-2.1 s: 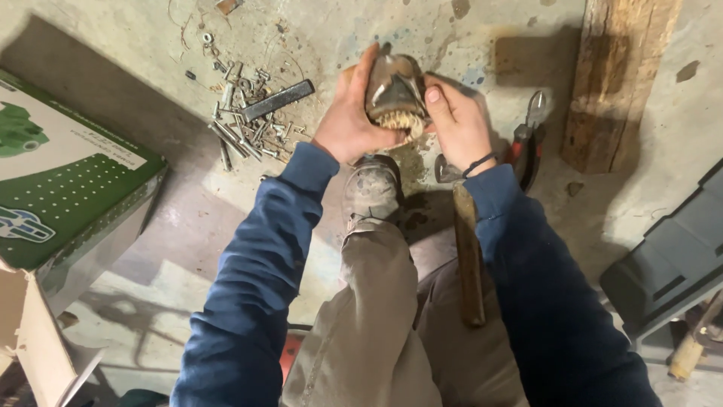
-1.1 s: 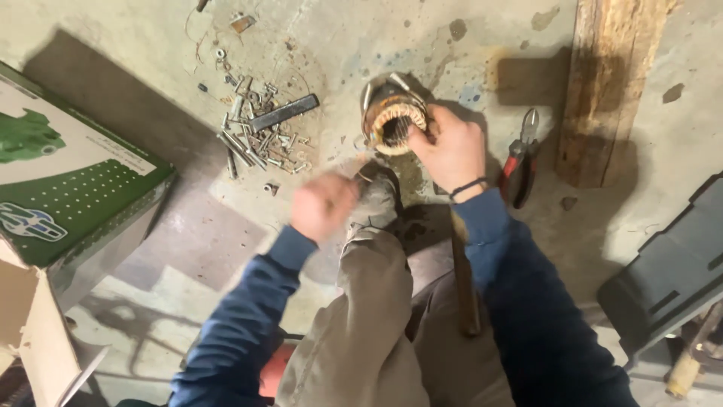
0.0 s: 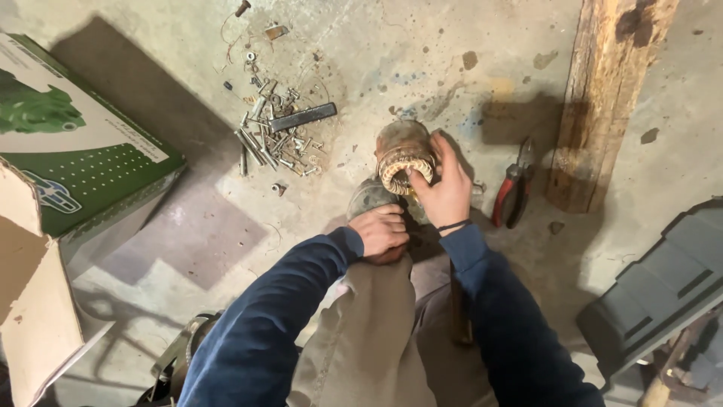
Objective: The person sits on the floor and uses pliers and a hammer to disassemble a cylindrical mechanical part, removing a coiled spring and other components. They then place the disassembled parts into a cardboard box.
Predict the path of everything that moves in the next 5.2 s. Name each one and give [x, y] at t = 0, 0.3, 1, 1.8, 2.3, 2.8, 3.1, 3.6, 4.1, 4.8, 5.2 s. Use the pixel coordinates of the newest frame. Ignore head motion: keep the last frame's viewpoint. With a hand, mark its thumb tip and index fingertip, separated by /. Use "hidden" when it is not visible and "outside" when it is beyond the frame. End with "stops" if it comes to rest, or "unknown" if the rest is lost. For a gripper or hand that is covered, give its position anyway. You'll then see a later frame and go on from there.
split cylindrical metal motor casing: [402, 139] [406, 133] [399, 131] [404, 130] [395, 129] [393, 127] [422, 150] [469, 261] [442, 275] [436, 262] [448, 248]
motor stator with copper windings: [406, 171] [420, 156] [427, 137] [433, 132] [413, 141] [412, 139] [451, 170] [502, 280] [474, 297] [471, 282] [481, 260]
left hand: [398, 247]/[398, 243] [399, 244]/[400, 241] [397, 243]/[398, 241] [396, 243]/[394, 241] [396, 245]/[393, 242] [394, 244]/[394, 242] [398, 245]/[402, 226] [451, 305]/[500, 214] [438, 323]/[477, 234] [437, 314]/[457, 211] [460, 301]/[463, 201]
right hand: [413, 168]/[433, 136] [422, 157]/[428, 146] [431, 142]/[425, 147] [434, 137]/[427, 148] [423, 142]/[429, 136] [422, 141]/[425, 138] [451, 178]/[437, 176] [486, 285]/[459, 242] [470, 303]/[447, 272] [470, 290]/[446, 276] [468, 279]/[440, 276]

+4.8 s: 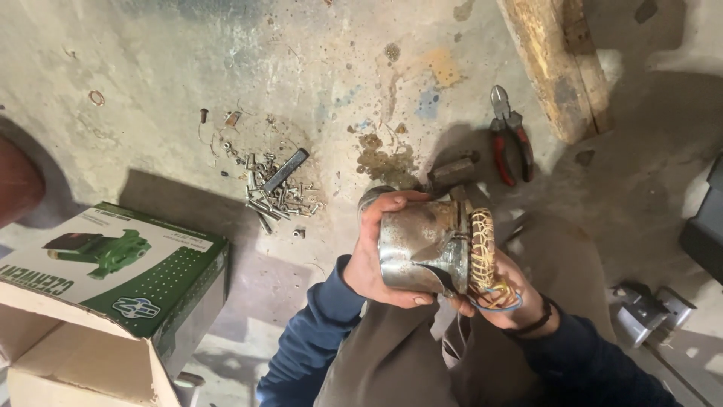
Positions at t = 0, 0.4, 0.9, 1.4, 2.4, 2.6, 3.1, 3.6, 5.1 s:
split cylindrical metal motor casing: [421, 248] [431, 230] [454, 235] [462, 263] [321, 173] [318, 174] [325, 150] [326, 158] [316, 150]
motor stator with copper windings: [480, 251] [486, 224] hidden hidden [470, 212] [461, 209] [456, 211] [446, 202] [414, 121]
left hand: [427, 301]/[398, 199] [441, 283]/[405, 185] [459, 288]/[426, 185] [450, 314]/[457, 209] [263, 192]/[309, 144] [258, 200]/[314, 145] [264, 174]/[322, 132] [291, 165]/[316, 142] [328, 173]/[275, 138]
right hand: [479, 260]/[454, 253] [478, 248]/[450, 254] [475, 247]/[441, 199] [438, 233]/[395, 194] [498, 262]/[444, 259] [493, 269]/[441, 275] [452, 186]/[407, 216] [457, 200]/[425, 210] [469, 213]/[476, 190]

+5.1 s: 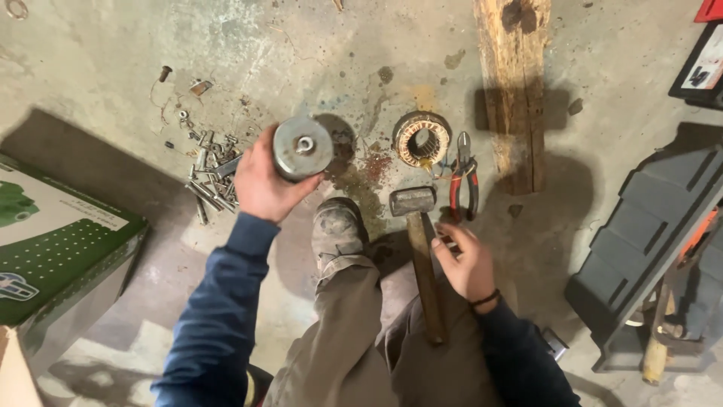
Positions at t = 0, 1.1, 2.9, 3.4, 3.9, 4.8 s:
split cylindrical metal motor casing: [303, 148] [310, 147] outside hidden hidden hidden
wooden-handled club hammer: [423, 258] [434, 255] hidden hidden outside [440, 313]
left hand: [317, 172]/[271, 124] [276, 160]/[281, 105] unknown
right hand: [437, 238]/[445, 218] [446, 294]/[436, 271] unknown

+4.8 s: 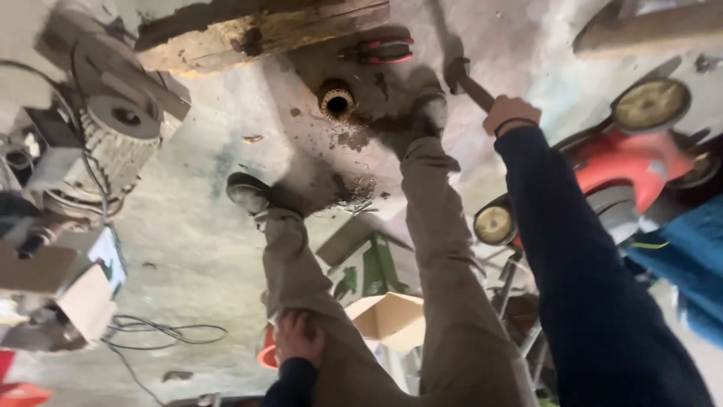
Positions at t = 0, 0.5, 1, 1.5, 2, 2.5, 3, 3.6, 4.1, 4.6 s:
motor stator with copper windings: [336, 101] [336, 101] [339, 127] [369, 339] outside [396, 401] [346, 301] [389, 116] [392, 103] [392, 103]
left hand: [320, 327]/[305, 311] [292, 337]/[286, 326] [291, 347]/[291, 334] [305, 352]/[326, 273] outside outside/[346, 352] [315, 306]/[308, 275] [312, 360]/[314, 340] [294, 369]/[297, 354] [290, 389]/[292, 381]
right hand: [494, 112]/[501, 106] [342, 121]/[364, 118] [348, 130]/[364, 141] [408, 319]/[394, 300] [409, 308]/[376, 272] [415, 276]/[367, 269] [357, 284]/[348, 251] [407, 114]/[404, 90] [392, 161]/[412, 150] [346, 190]/[362, 182]

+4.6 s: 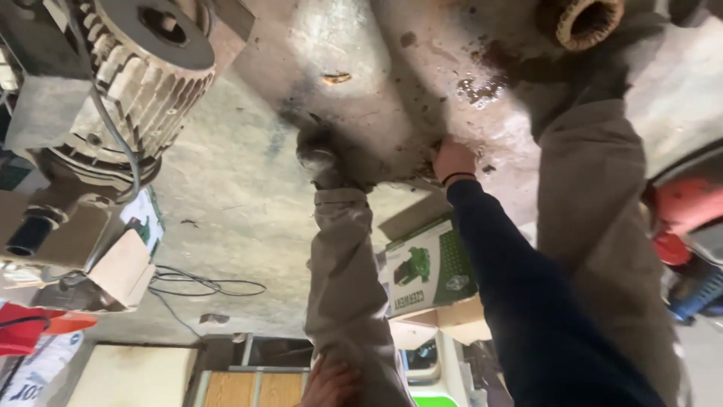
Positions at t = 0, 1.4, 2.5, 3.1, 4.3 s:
flat black metal bar: hidden [591, 404] outside [462, 214] [355, 175]
right hand: [430, 151]/[451, 143] outside/[555, 401] outside outside outside

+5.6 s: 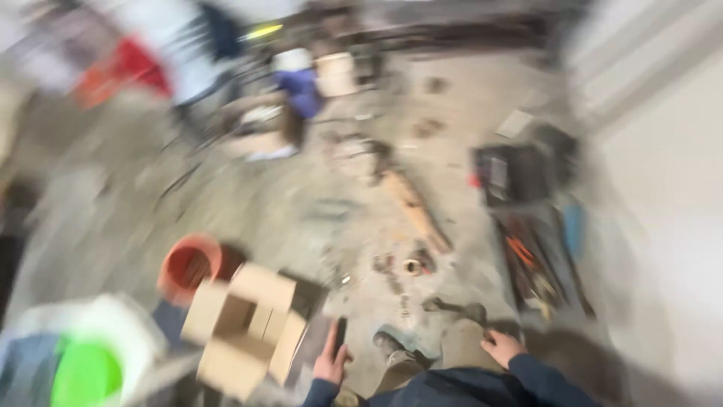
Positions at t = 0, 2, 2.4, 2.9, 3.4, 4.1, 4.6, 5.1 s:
flat black metal bar: [340, 337] [362, 255] [317, 177] [286, 157] [175, 125] [206, 124] [232, 122] [255, 91]
left hand: [344, 344]/[333, 319] [255, 349]/[259, 345] unknown
right hand: [480, 342]/[486, 334] [358, 262]/[366, 261] [309, 183]/[320, 187] [274, 158]/[285, 165] [162, 129]/[178, 131] [224, 260]/[231, 268] [210, 229]/[215, 240] [149, 177]/[155, 184]

